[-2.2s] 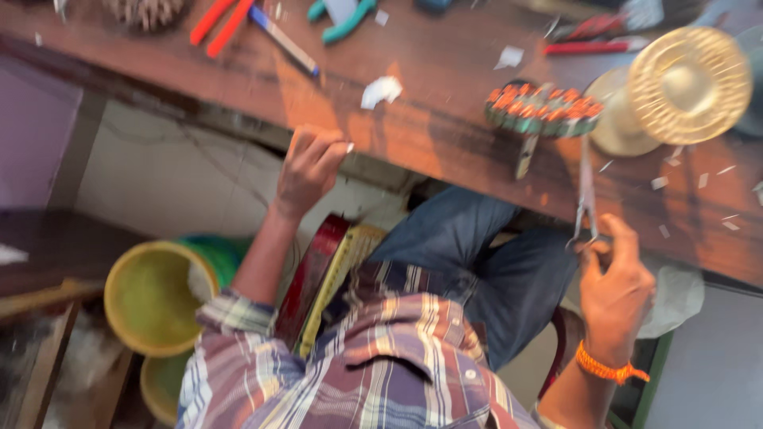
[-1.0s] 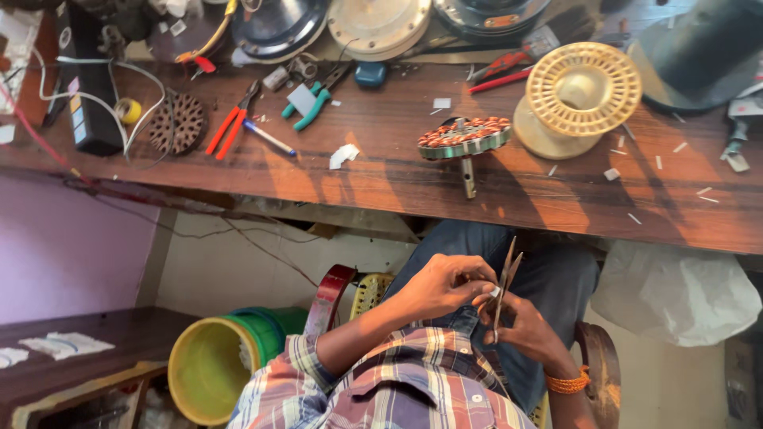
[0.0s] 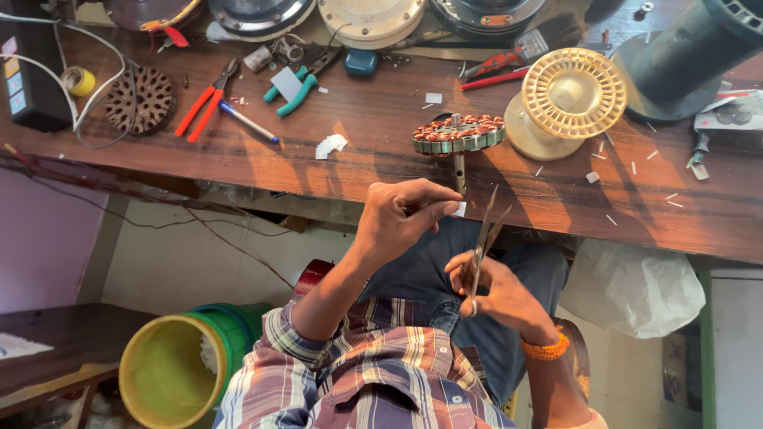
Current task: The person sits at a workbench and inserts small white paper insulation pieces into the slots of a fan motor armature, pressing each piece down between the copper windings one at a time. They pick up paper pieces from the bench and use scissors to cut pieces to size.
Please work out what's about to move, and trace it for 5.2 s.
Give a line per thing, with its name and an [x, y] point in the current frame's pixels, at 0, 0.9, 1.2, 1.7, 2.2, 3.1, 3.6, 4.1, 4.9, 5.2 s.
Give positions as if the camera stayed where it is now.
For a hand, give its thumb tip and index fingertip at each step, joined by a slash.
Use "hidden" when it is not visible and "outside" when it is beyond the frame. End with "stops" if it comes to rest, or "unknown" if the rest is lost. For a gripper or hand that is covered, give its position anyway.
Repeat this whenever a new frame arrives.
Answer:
metal scissors: [480, 248] [453, 253] [453, 253] [538, 201] [513, 165] stops
small white insulation paper piece: [459, 209] [445, 213] [441, 211] [456, 259] [450, 250] [432, 236] [410, 231] [423, 217] [430, 236] [436, 245]
left hand: [453, 205]/[456, 197] [440, 206]/[443, 205] [436, 202]/[439, 206] [447, 252]/[448, 253] [442, 246]/[440, 245] [425, 239]/[432, 234] [407, 232]/[402, 229] [418, 216]/[418, 215] [423, 238]/[426, 230] [428, 243]/[434, 241]
right hand: [458, 314]/[451, 274] [457, 327]/[438, 295] [465, 321]/[446, 302] [548, 244]/[567, 236] [470, 247]/[467, 229] [438, 244]/[436, 237] [418, 233]/[421, 223] [438, 235]/[438, 225] [435, 239]/[439, 233] [437, 249]/[441, 245]

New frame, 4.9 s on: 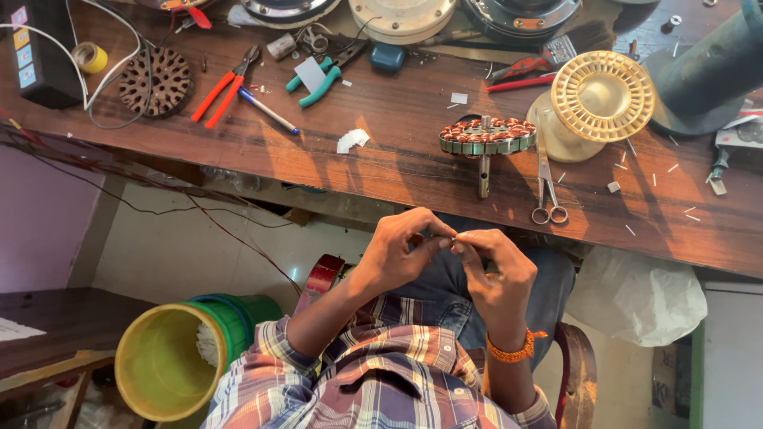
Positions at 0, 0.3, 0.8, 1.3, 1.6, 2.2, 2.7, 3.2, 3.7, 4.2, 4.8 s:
small white insulation paper piece: [453, 240] [458, 248] [454, 240] [462, 250] [458, 259] [462, 255] [478, 270] [478, 276] [541, 255] [524, 165] [503, 152]
left hand: [446, 241]/[449, 233] [451, 246]/[454, 244] [452, 243]/[447, 242] [454, 252]/[456, 242] [448, 270]/[456, 252] [455, 266]/[460, 240] [476, 196]/[506, 136] [489, 155]/[493, 100] [491, 143]/[501, 74] [502, 150]/[518, 96] [503, 140]/[513, 103]
right hand: [458, 243]/[464, 237] [460, 253]/[465, 249] [462, 249]/[464, 239] [463, 250]/[468, 241] [463, 259]/[464, 259] [469, 255]/[461, 252] [482, 272]/[481, 269] [485, 277]/[485, 276] [546, 255]/[553, 248] [530, 161]/[539, 165] [507, 147]/[518, 149]

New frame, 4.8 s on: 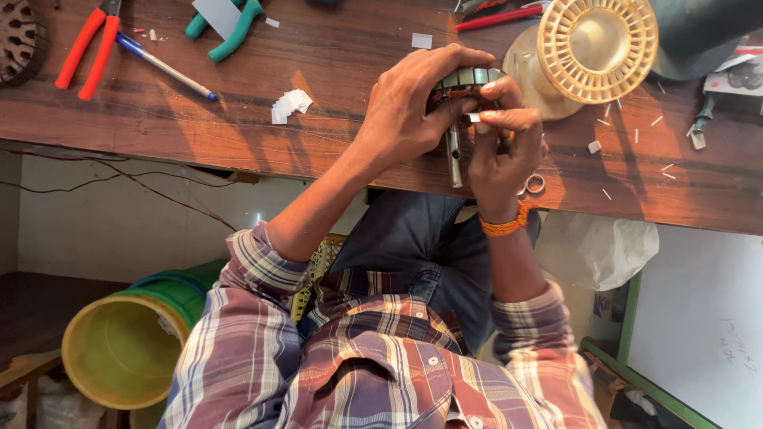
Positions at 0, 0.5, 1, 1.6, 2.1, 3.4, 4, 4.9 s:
copper-wound fan motor armature: [460, 91] [466, 99] [462, 97] [460, 103] [470, 101] [457, 138] [455, 146] [469, 117]
small white insulation paper piece: [473, 118] [496, 93] [486, 93] [488, 101] [489, 108] [472, 154] hidden hidden
left hand: [473, 103]/[486, 57] [472, 106]/[486, 68] [473, 106]/[488, 66] [475, 101]/[482, 68] [479, 113]/[482, 77] [470, 164]/[461, 116] [464, 162]/[449, 133] [462, 147]/[479, 106]
right hand: [478, 111]/[490, 113] [508, 88]/[515, 89] [496, 100]/[500, 89] [496, 106]/[502, 95] [500, 115]/[505, 102] [466, 158]/[489, 123] [456, 159]/[481, 125] [557, 196]/[551, 194]

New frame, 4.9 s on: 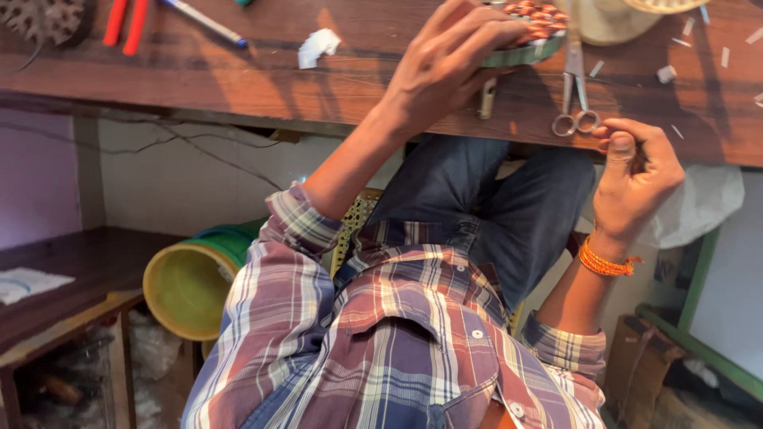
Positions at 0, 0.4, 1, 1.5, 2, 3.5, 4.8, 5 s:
metal scissors: [575, 67] [575, 67] [594, 121] [519, 196] [468, 204] [573, 94] stops
copper-wound fan motor armature: [515, 36] [495, 44] stops
small white insulation paper piece: hidden hidden [315, 110] [460, 151] [457, 166] [458, 194] [471, 161] [477, 162]
left hand: [506, 76]/[527, 21] [342, 86]/[311, 41] [313, 114]/[306, 107] [448, 147]/[455, 137] [453, 158]/[457, 155] [454, 194]/[453, 185] [469, 163]/[471, 151] [476, 167]/[476, 156]
right hand: [617, 128]/[610, 129] [577, 128]/[600, 109] [582, 177]/[616, 135] [487, 261]/[484, 220] [463, 269]/[449, 242] [462, 200]/[466, 194] [482, 161]/[481, 153] [484, 164]/[491, 155]

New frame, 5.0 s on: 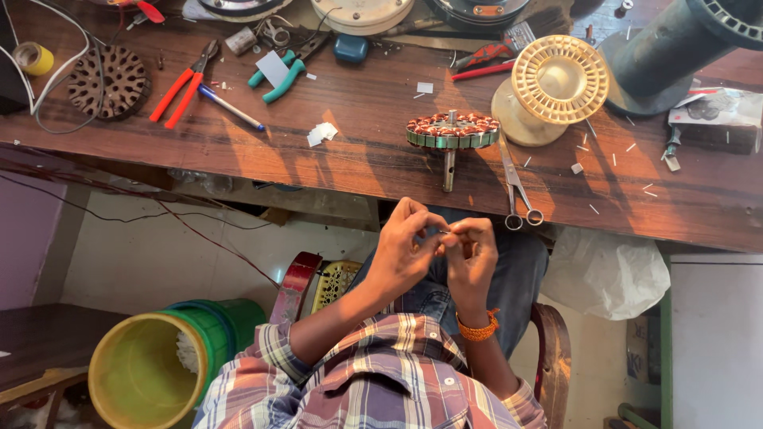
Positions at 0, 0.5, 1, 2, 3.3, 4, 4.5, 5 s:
copper-wound fan motor armature: [452, 132] [452, 132] [452, 132] [452, 132] [463, 136] [462, 128] [459, 120] [460, 116]
small white insulation paper piece: [444, 232] [437, 235] [443, 242] [425, 241] [486, 275] [506, 261] [483, 147] [474, 142]
left hand: [443, 236]/[442, 226] [431, 238]/[432, 231] [437, 244]/[434, 243] [421, 249]/[426, 236] [450, 166]/[469, 125] [462, 142]/[461, 85] [464, 135]/[473, 87] [463, 131]/[474, 87]
right hand: [450, 235]/[455, 228] [439, 238]/[442, 232] [442, 244]/[445, 239] [434, 245]/[435, 241] [491, 276]/[493, 272] [512, 262]/[516, 259] [489, 147]/[497, 145] [476, 140]/[485, 136]

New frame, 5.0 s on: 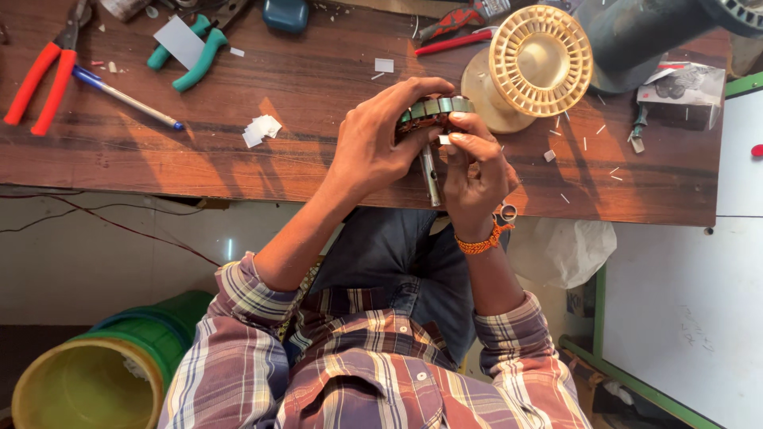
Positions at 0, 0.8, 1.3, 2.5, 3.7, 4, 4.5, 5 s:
copper-wound fan motor armature: [433, 118] [432, 117] [429, 116] [429, 118] [439, 113] [443, 129] [434, 165] [432, 165]
small white insulation paper piece: [445, 139] [463, 115] [448, 111] [440, 112] [447, 114] [451, 137] [442, 172] [439, 174]
left hand: [434, 130]/[447, 81] [437, 127]/[447, 87] [438, 126]/[449, 85] [438, 128]/[446, 83] [440, 127]/[441, 93] [438, 152]/[448, 109] [434, 194]/[446, 132] [439, 175]/[429, 138]
right hand: [446, 136]/[457, 134] [469, 113]/[477, 114] [461, 119]/[458, 105] [455, 120]/[454, 110] [463, 142]/[453, 115] [454, 153]/[455, 135] [437, 175]/[459, 133] [439, 173]/[449, 142]

